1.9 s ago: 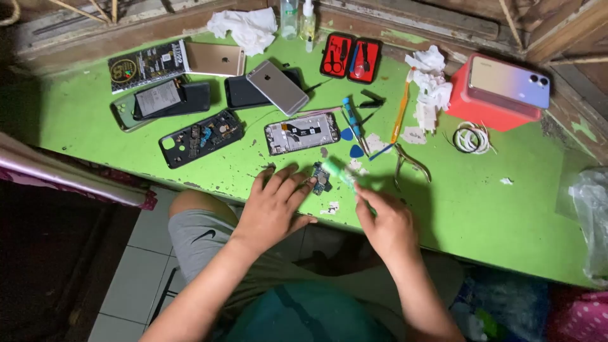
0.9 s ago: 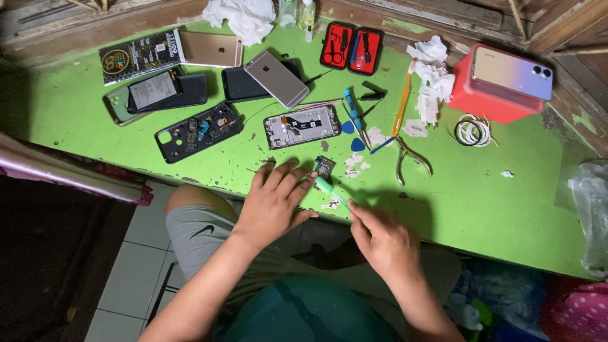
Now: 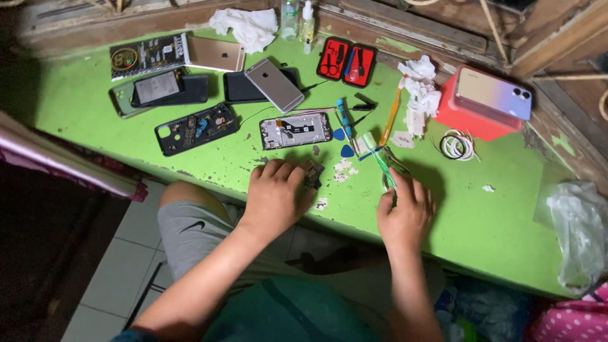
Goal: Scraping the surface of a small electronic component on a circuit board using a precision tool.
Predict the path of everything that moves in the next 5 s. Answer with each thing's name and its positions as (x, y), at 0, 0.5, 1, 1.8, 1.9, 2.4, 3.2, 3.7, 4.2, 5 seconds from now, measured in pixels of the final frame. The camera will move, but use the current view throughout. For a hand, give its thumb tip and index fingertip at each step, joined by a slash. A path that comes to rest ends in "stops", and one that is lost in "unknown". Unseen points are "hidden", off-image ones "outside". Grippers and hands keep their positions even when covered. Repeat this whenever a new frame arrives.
green toothbrush: (383, 165) (380, 159) (367, 149) (367, 149) (367, 149) (409, 138) (409, 134) (404, 145) stops
small circuit board: (313, 174) (311, 176) (322, 175) (299, 155) (299, 154) (306, 168) (304, 173) stops
left hand: (309, 193)/(304, 170) (303, 193)/(316, 150) (305, 175)/(301, 138) (279, 141)/(306, 135) (291, 144)/(307, 141) (312, 177)/(313, 151) (303, 182)/(295, 163) (296, 195)/(276, 198) (293, 187)/(281, 190) (297, 174)/(300, 160)
right hand: (394, 191)/(391, 171) (374, 190)/(381, 173) (329, 182)/(330, 178) (334, 177)/(336, 161) (360, 164)/(368, 155) (407, 152)/(411, 142) (404, 148)/(407, 146) (346, 141)/(354, 144) (358, 144)/(364, 147) (336, 213)/(334, 217)

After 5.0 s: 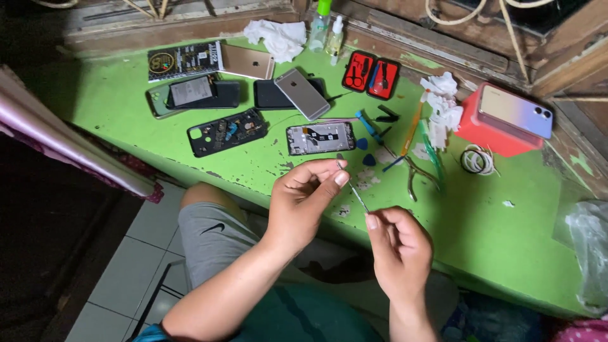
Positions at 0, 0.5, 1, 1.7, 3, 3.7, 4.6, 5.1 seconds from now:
thin metal precision tool: (354, 191) (361, 201) (361, 192) (318, 197) (345, 221) (328, 233) (326, 211) (329, 208)
left hand: (340, 178)/(343, 165) (332, 182)/(337, 178) (320, 181)/(337, 195) (302, 196)/(310, 193) (337, 215)/(339, 212) (338, 207)/(347, 194) (329, 193)/(317, 197) (327, 187)/(315, 200)
right hand: (372, 219)/(369, 223) (383, 223)/(387, 240) (389, 220)/(398, 221) (339, 205)/(339, 196) (348, 226)/(348, 215) (331, 228)/(333, 238) (330, 227)/(337, 236) (327, 218)/(340, 228)

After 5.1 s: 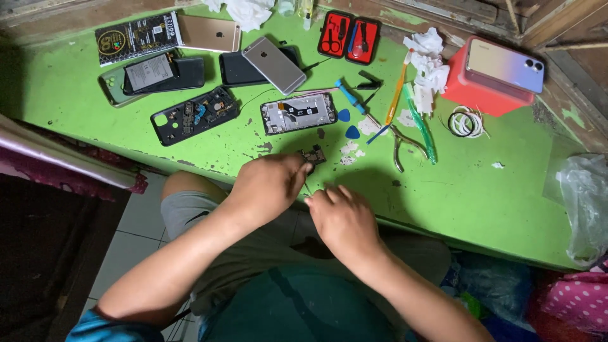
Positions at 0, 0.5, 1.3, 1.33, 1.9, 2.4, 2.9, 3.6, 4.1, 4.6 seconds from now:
thin metal precision tool: (308, 190) (307, 188) (298, 198) (298, 197) (298, 186) (378, 149) (347, 126) (351, 137) (350, 140) (345, 146)
left hand: (304, 168)/(291, 183) (308, 181)/(293, 189) (296, 193)/(290, 212) (295, 195)/(287, 213) (291, 177)/(291, 194) (275, 156)/(279, 166) (304, 190)/(301, 166) (334, 199)/(320, 158) (330, 202)/(312, 158) (323, 197)/(298, 167)
right hand: (308, 200)/(322, 210) (307, 194)/(308, 214) (310, 205)/(313, 209) (307, 206)/(312, 210) (311, 186)/(316, 193) (371, 150)/(357, 145) (337, 129)/(330, 128) (334, 145)/(336, 140) (332, 144)/(337, 144) (326, 152)/(330, 151)

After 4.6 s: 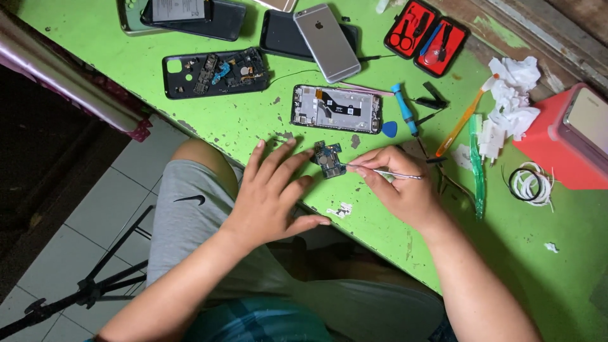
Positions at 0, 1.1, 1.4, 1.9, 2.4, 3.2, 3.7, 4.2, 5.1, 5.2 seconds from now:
thin metal precision tool: (382, 172) (371, 157) (369, 152) (366, 150) (361, 152) (360, 154) (359, 152) (363, 152) stops
left hand: (333, 227)/(315, 179) (311, 224)/(321, 172) (302, 215)/(317, 166) (304, 211)/(321, 164) (300, 219)/(315, 169) (300, 219)/(317, 170) (301, 219)/(317, 170) (303, 217)/(318, 169) stops
right hand: (355, 171)/(360, 170) (340, 154)/(348, 155) (345, 153)/(350, 152) (341, 154)/(345, 150) (336, 155)/(339, 151) (335, 158)/(338, 154) (335, 157)/(337, 153) (338, 155)/(339, 152) stops

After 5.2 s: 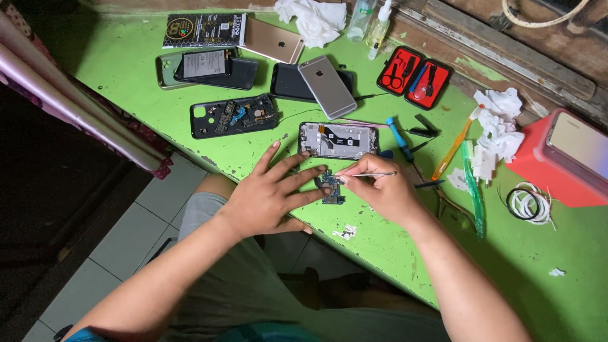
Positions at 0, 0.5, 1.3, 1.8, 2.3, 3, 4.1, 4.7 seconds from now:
left hand: (315, 236)/(327, 191) (314, 236)/(327, 192) (314, 234)/(327, 191) (314, 235)/(326, 191) (333, 228)/(323, 194) (344, 257)/(342, 210) (331, 243)/(344, 207) (331, 242)/(343, 208)

